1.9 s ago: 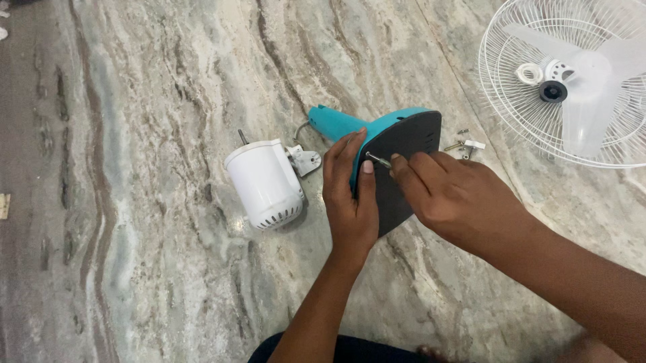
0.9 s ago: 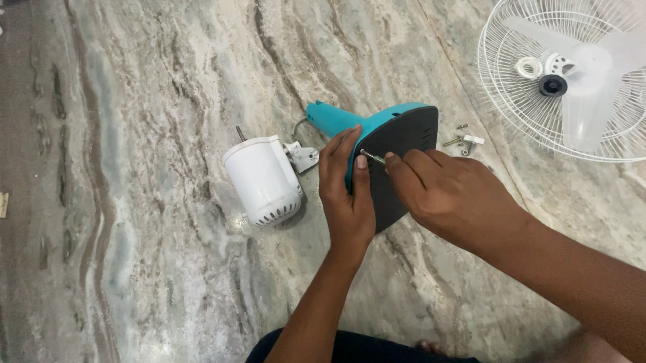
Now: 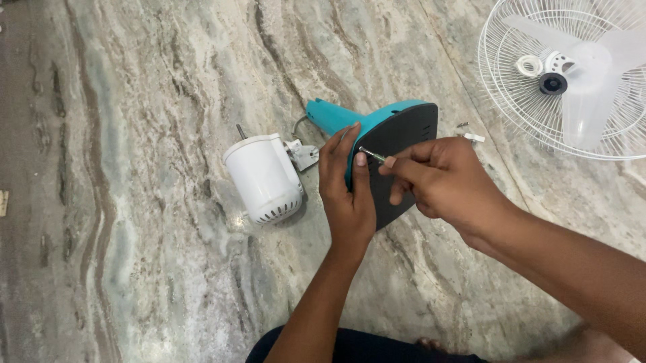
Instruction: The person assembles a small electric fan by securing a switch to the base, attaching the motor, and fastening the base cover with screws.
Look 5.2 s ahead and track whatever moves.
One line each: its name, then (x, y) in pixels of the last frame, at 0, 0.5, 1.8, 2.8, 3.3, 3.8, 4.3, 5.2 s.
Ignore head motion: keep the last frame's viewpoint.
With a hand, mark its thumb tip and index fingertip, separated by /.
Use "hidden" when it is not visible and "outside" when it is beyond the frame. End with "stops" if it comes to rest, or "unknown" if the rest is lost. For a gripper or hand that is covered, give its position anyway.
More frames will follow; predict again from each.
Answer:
teal fan base with black cover: (391, 153) (389, 152) (388, 150) (385, 150) (384, 152) (371, 157) (369, 151) (380, 163)
green screwdriver: (383, 159) (378, 155) (401, 160) (391, 158) (392, 153) (515, 163) (496, 161) (510, 155)
small silver screw: (361, 149) (361, 147) (362, 146) (357, 145) (356, 141) (336, 141) (322, 159) hidden
left hand: (360, 154)/(359, 126) (360, 152)/(357, 123) (360, 151)/(354, 122) (356, 150)/(351, 120) (355, 149)/(351, 120) (339, 146)/(309, 122) (366, 158)/(317, 137) (374, 131)/(336, 120)
right hand: (391, 166)/(386, 178) (412, 178)/(394, 151) (392, 167)/(393, 154) (383, 160)/(380, 152) (398, 156)/(395, 152) (501, 171)/(508, 156) (484, 173)/(494, 158) (489, 163)/(495, 159)

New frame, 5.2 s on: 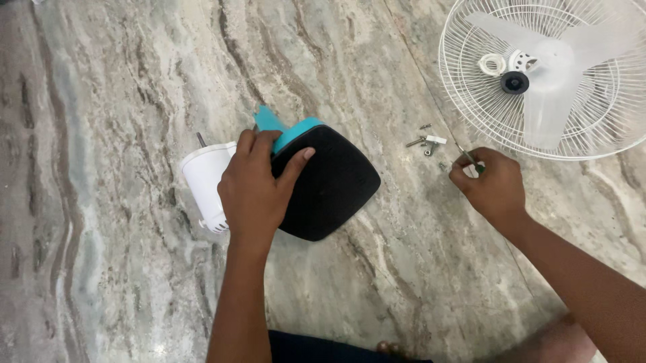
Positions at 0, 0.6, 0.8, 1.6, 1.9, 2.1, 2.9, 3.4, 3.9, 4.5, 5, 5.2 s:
teal fan base with black cover: (323, 178) (336, 191) (334, 194) (334, 189) (333, 188) (335, 189) (333, 180) stops
green screwdriver: (472, 161) (414, 119) (383, 137) (363, 148) (362, 149) (365, 144) (386, 141) (386, 145) (383, 146) (376, 148) (374, 147) (370, 148)
small silver screw: hidden (366, 133) (341, 143) (339, 141) stops
left hand: (312, 148)/(278, 136) (293, 152)/(279, 145) (303, 155)/(284, 148) (328, 164)/(297, 157) (329, 165)/(297, 155) (330, 166)/(300, 158) (324, 156)/(295, 155) (327, 156)/(297, 156) stops
right hand: (451, 169)/(459, 165) (371, 143)/(378, 136) (349, 157)/(356, 148) (345, 154)/(354, 143) (349, 154)/(353, 142) (350, 150)/(356, 140) (379, 152)/(377, 138) (376, 151)/(377, 143) (368, 148)/(373, 142) (368, 158)/(377, 139) (369, 161)/(381, 145) (367, 158)/(375, 146)

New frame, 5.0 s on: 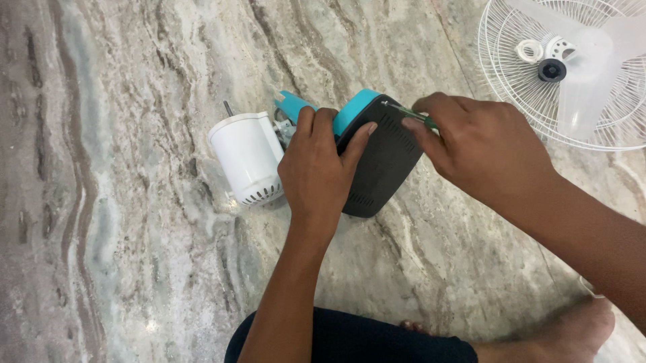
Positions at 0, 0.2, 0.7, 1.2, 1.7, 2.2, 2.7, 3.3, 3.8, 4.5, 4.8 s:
green screwdriver: (419, 117) (419, 116) (419, 118) (406, 111) (406, 111) (410, 111) (410, 114) (405, 112) (414, 117) (413, 116) (421, 119)

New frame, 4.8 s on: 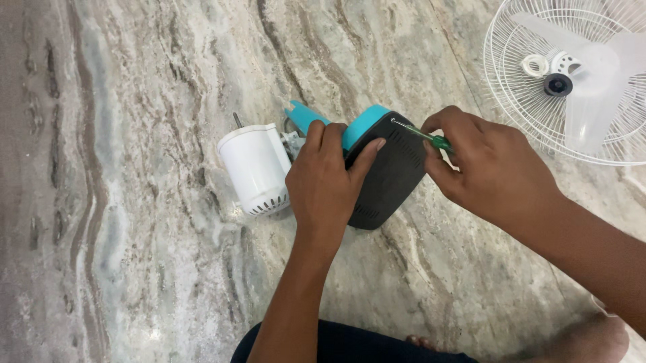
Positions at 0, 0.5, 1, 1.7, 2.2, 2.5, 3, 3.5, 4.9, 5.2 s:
green screwdriver: (426, 136) (426, 136) (429, 139) (417, 132) (414, 133) (418, 136) (411, 130) (407, 129) stops
right hand: (422, 150)/(432, 132) (423, 151)/(432, 134) (422, 144)/(425, 146) (423, 140)/(418, 145) (422, 149)/(428, 139) (421, 144)/(417, 147) (416, 140)/(410, 144) (412, 144)/(419, 136) (429, 134)/(424, 125) (435, 135)/(424, 125)

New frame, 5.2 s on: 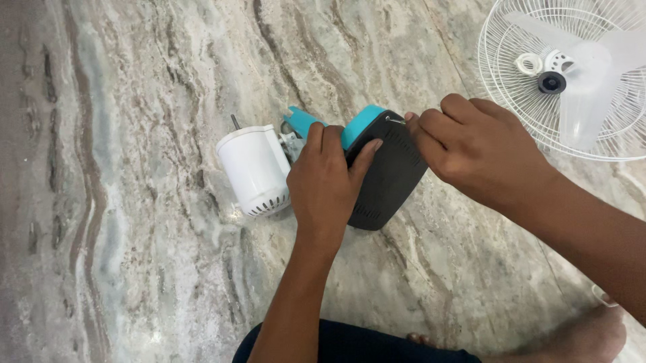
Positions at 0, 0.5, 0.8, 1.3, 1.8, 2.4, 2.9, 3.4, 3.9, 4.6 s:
teal fan base with black cover: (380, 166) (378, 165) (378, 166) (376, 157) (372, 140) (323, 94) (303, 96) (308, 100) (320, 106) (329, 101)
green screwdriver: (403, 122) (405, 124) (407, 124) (495, 133) (489, 161) (476, 160) (482, 152) (466, 153) (426, 160) (405, 163)
small silver screw: hidden hidden hidden hidden (329, 160) (240, 127) (223, 134) (235, 147) (249, 160) (253, 148)
small silver screw: (388, 118) (388, 115) (387, 116) (384, 103) (394, 86) (273, 11) (238, 22) (238, 34) (245, 47) (262, 35)
small silver screw: hidden hidden hidden (476, 162) hidden hidden hidden (423, 160) (388, 167) (388, 165)
left hand: (377, 141)/(342, 142) (379, 140)/(342, 139) (379, 140)/(344, 138) (365, 127)/(331, 103) (384, 177)/(349, 165) (328, 146)/(345, 136) (307, 146)/(333, 132) (351, 154)/(343, 136) (365, 161)/(357, 145) (372, 161)/(368, 148)
right hand: (429, 132)/(418, 122) (410, 134)/(406, 126) (410, 130)/(407, 131) (480, 137)/(486, 135) (478, 180)/(487, 154) (468, 164)/(472, 160) (469, 165)/(474, 160) (431, 169)/(433, 160) (396, 179)/(397, 170) (394, 176)/(396, 162)

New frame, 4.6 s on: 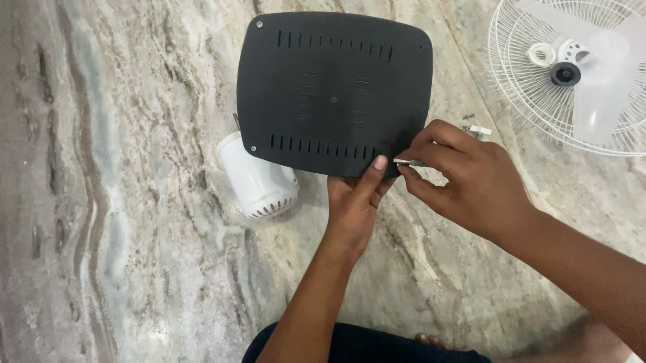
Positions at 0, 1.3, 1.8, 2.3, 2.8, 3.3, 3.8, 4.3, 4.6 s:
green screwdriver: (417, 163) (442, 160) (438, 159) (435, 162) (429, 162) (430, 164) (429, 165) (418, 160) (427, 158)
small silver screw: (253, 148) (259, 139) (256, 135) (259, 135) stops
small silver screw: (259, 24) (274, 17) hidden hidden hidden hidden hidden hidden hidden
right hand: (405, 177)/(407, 162) (440, 177)/(436, 152) (440, 174)/(439, 155) (438, 176)/(442, 161) (435, 175)/(442, 162) (432, 177)/(439, 161) (439, 180)/(442, 154) (434, 175)/(450, 159) (441, 174)/(440, 148)

